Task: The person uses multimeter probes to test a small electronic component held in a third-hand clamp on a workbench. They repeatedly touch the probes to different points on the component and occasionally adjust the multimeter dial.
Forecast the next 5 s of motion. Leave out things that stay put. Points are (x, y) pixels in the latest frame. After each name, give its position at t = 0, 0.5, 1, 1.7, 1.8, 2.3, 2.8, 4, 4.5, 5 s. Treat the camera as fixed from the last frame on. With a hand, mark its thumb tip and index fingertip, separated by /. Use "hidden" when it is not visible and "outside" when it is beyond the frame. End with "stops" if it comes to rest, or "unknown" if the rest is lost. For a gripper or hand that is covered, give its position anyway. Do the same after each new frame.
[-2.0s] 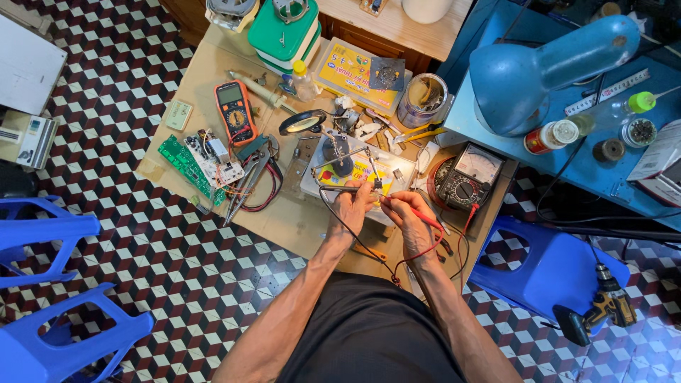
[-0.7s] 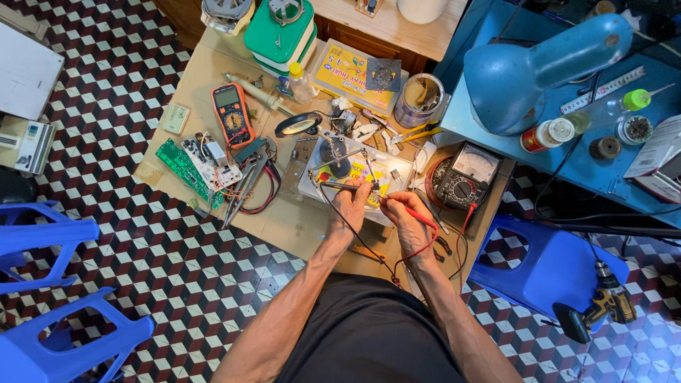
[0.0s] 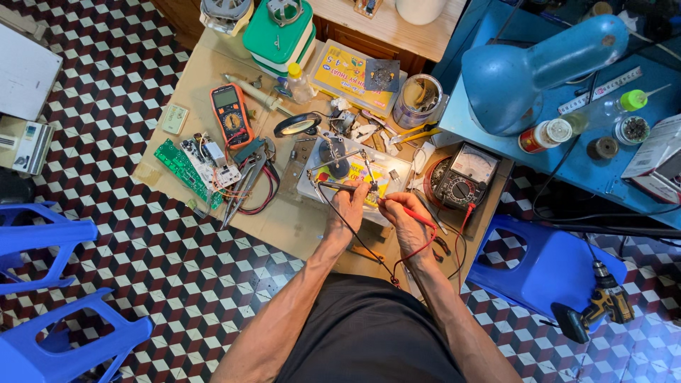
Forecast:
red multimeter probe: (411, 212) (411, 212) (411, 212) (411, 211) (411, 211) (414, 211) (426, 214) (404, 213) stops

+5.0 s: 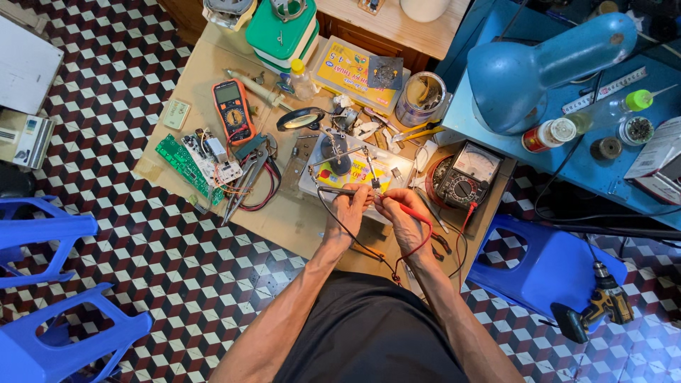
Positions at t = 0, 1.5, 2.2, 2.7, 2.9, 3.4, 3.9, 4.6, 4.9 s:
red multimeter probe: (408, 210) (401, 210) (406, 208) (406, 208) (406, 208) (411, 219) (389, 267) (422, 282) (401, 299)
black multimeter probe: (340, 190) (334, 192) (340, 190) (340, 189) (340, 189) (339, 201) (369, 244) (404, 274) (437, 261)
left hand: (363, 188)/(367, 191) (362, 189)/(367, 189) (364, 188)/(368, 188) (363, 188)/(368, 188) (363, 188)/(367, 188) (359, 197)/(361, 192) (362, 246)/(362, 213) (417, 274)/(412, 253) (421, 278)/(415, 254)
right hand: (389, 199)/(387, 196) (384, 198)/(386, 195) (387, 196)/(388, 193) (387, 197)/(388, 192) (388, 196)/(389, 192) (393, 203)/(392, 200) (380, 261)/(377, 231) (415, 280)/(414, 264) (436, 264)/(428, 253)

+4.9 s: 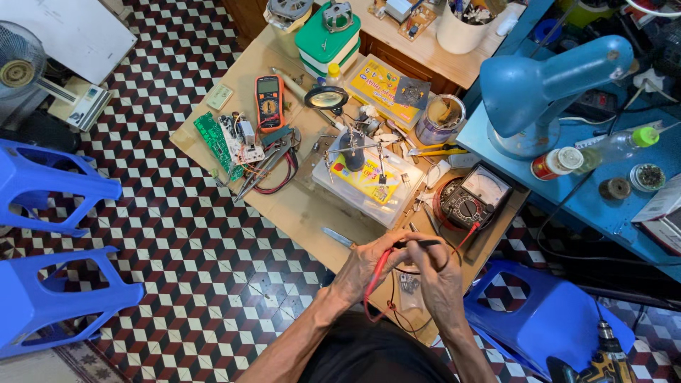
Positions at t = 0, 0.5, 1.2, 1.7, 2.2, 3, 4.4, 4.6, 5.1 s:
red multimeter probe: (378, 269) (322, 216) (330, 208) (332, 206) (334, 204) stops
black multimeter probe: (419, 244) (425, 210) (403, 194) (401, 195) (395, 194) (393, 193) (404, 193) stops
left hand: (400, 252)/(400, 232) (347, 201)/(351, 199) (350, 190)/(357, 186) (350, 184)/(363, 185) (354, 182)/(364, 185) stops
right hand: (417, 244)/(412, 237) (406, 210)/(408, 201) (381, 189)/(385, 187) (378, 189)/(384, 186) (377, 189)/(380, 186) (373, 189)/(378, 185) (381, 188)/(383, 186) stops

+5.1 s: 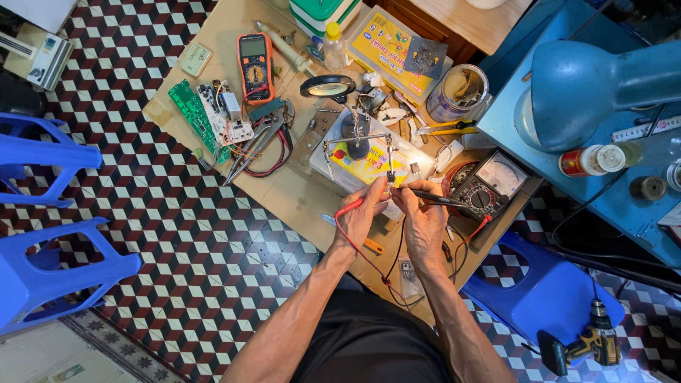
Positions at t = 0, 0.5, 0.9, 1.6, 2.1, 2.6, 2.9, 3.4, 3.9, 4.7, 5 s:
red multimeter probe: (354, 204) (355, 204) (355, 204) (353, 204) (355, 205) (346, 221) (354, 222) (387, 230) (431, 251) (400, 238) (397, 235)
black multimeter probe: (434, 198) (435, 197) (431, 197) (429, 196) (429, 196) (431, 195) (433, 208) (438, 229) (471, 252) (429, 247) (424, 244)
left hand: (377, 183)/(387, 180) (379, 183)/(388, 181) (379, 182)/(387, 183) (377, 182)/(385, 183) (377, 182)/(385, 180) (366, 197)/(366, 195) (377, 207)/(376, 200) (404, 225)/(402, 208) (417, 236)/(429, 224) (421, 210)/(424, 219) (422, 208)/(423, 213)
right hand: (407, 190)/(409, 187) (407, 189)/(408, 186) (405, 190)/(407, 186) (405, 190)/(406, 186) (405, 190)/(406, 186) (409, 188)/(410, 182) (410, 202)/(411, 194) (427, 226)/(425, 213) (455, 245)/(449, 230) (439, 258)/(449, 234) (480, 206)/(488, 204)

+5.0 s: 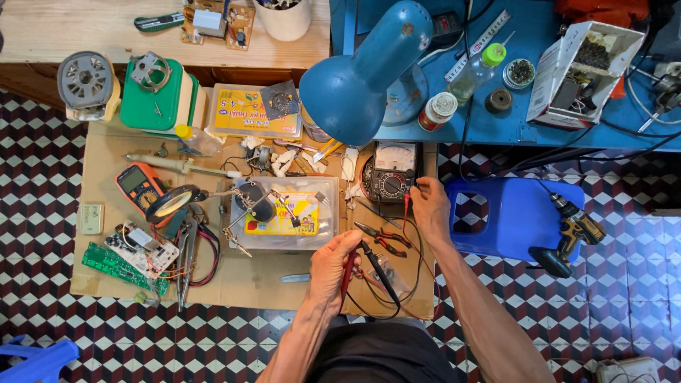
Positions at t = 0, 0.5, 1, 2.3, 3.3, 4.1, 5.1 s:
red multimeter probe: (348, 271) (339, 270) (338, 273) (323, 294) (313, 301) (319, 291) (362, 228)
black multimeter probe: (376, 264) (364, 265) (363, 268) (377, 246) (296, 272) (292, 276) (285, 240)
left hand: (354, 236)/(360, 236) (345, 237)/(351, 238) (345, 238)/(351, 241) (312, 259)/(315, 253) (299, 259)/(317, 253) (281, 254)/(305, 242) (288, 233)/(299, 228)
right hand: (413, 189)/(419, 182) (405, 174)/(418, 166) (408, 169)/(417, 166) (376, 242)/(367, 225) (310, 300)/(319, 275) (333, 304)/(331, 295) (338, 226)/(340, 214)

